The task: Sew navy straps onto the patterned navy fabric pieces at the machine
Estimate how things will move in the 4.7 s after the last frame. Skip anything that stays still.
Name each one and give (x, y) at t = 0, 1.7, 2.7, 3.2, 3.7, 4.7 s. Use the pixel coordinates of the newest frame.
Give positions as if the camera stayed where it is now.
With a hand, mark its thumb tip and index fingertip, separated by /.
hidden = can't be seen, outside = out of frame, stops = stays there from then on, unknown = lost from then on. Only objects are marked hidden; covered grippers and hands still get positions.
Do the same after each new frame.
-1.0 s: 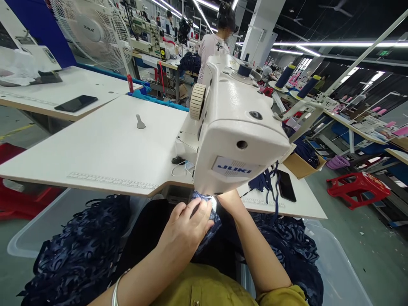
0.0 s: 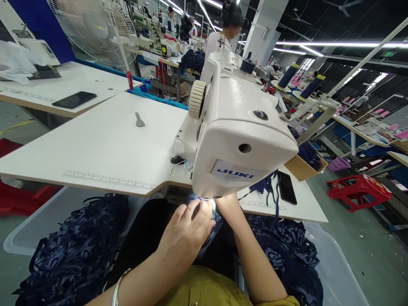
patterned navy fabric piece: (214, 223) (200, 230) (211, 230) (218, 225) (226, 228) (200, 208)
left hand: (212, 219)/(213, 205) (185, 220)/(194, 201) (205, 219)/(215, 205) (203, 220)/(210, 205) (225, 244)/(213, 208) (192, 228)/(211, 215)
right hand: (212, 187)/(209, 192) (202, 205)/(212, 206) (218, 197)/(218, 197) (231, 206)/(232, 209) (245, 210)/(250, 220) (220, 207)/(214, 196)

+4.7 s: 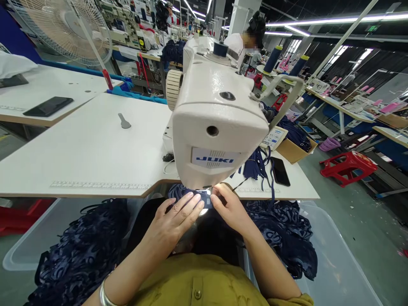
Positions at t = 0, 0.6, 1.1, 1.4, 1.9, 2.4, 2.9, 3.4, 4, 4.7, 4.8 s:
patterned navy fabric piece: (194, 201) (195, 202) (193, 199) (192, 199) (187, 202) (180, 219) (238, 228) (242, 228) (195, 246) (196, 253) (201, 251)
navy strap: hidden hidden hidden hidden hidden hidden (140, 234) (117, 221) (194, 216) (193, 222) (197, 220)
left hand: (188, 220)/(206, 206) (186, 215)/(201, 201) (185, 215)/(202, 200) (186, 215)/(201, 201) (179, 209)/(183, 191) (178, 203)/(174, 210) unknown
right hand: (214, 197)/(207, 188) (210, 190)/(208, 197) (210, 190)/(209, 199) (210, 190)/(207, 199) (209, 189)/(207, 198) (213, 191)/(211, 187) (293, 193)/(289, 199) (285, 189)/(284, 188) (201, 222)/(195, 218) (206, 227)/(194, 219) (206, 225)/(196, 222)

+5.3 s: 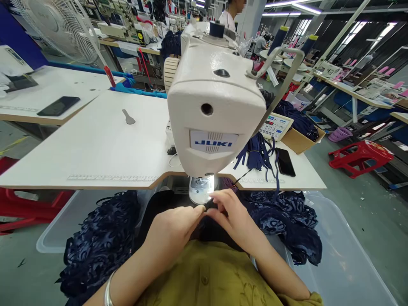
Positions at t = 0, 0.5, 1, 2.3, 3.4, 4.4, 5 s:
patterned navy fabric piece: (207, 229) (203, 228) (207, 223) (210, 227) (201, 193) (198, 190) (191, 188)
navy strap: (207, 208) (203, 210) (206, 214) (220, 204) (208, 183) hidden hidden
left hand: (201, 218)/(201, 215) (198, 216)/(199, 212) (206, 222)/(206, 226) (206, 215)/(206, 216) (207, 201)/(209, 188) (207, 197)/(209, 183) (197, 200)/(179, 182)
right hand: (212, 211)/(207, 200) (212, 211)/(209, 214) (209, 215)/(203, 221) (210, 208)/(210, 209) (213, 175)/(215, 181) (209, 171)/(205, 171) (211, 167)/(209, 166)

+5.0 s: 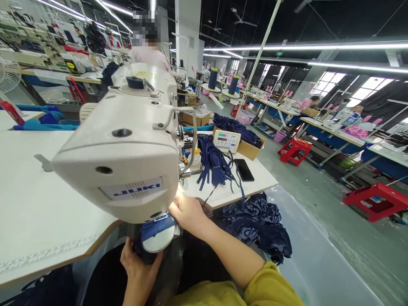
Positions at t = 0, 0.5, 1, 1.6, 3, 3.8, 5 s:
patterned navy fabric piece: (150, 234) (135, 254) (126, 258) hidden hidden hidden hidden
right hand: (169, 202)/(167, 200) (176, 222)/(175, 220) (220, 162)/(219, 164) (211, 162)/(217, 160) (208, 162)/(214, 155) (213, 189)/(213, 189) (193, 134)/(194, 137)

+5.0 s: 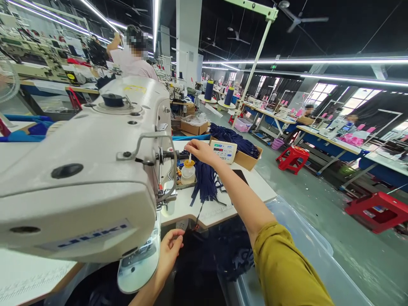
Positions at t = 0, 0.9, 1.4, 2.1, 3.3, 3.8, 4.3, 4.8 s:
patterned navy fabric piece: hidden (218, 266) (175, 280) outside (148, 282) (149, 277) (148, 270) (147, 268)
left hand: (186, 235)/(184, 233) (206, 273)/(213, 278) (154, 265)/(153, 273) outside outside/(145, 279) outside/(144, 278) (138, 298)/(145, 269) (139, 295)/(144, 268)
right hand: (186, 147)/(188, 150) (239, 264)/(231, 259) (180, 289)/(176, 272) outside (166, 257)/(171, 254) (162, 253)/(159, 241) (157, 246)/(152, 256) (158, 243)/(158, 256)

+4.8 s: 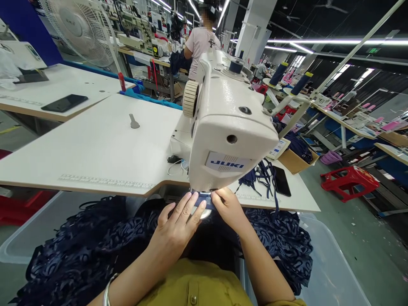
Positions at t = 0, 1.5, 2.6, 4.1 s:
patterned navy fabric piece: (205, 206) (209, 208) (205, 227) (207, 221)
left hand: (199, 219)/(205, 204) (202, 219)/(205, 203) (190, 220)/(208, 206) (192, 218)/(210, 203)
right hand: (214, 193)/(212, 202) (220, 209)/(219, 209) (215, 193)/(215, 193) (272, 181)/(272, 184)

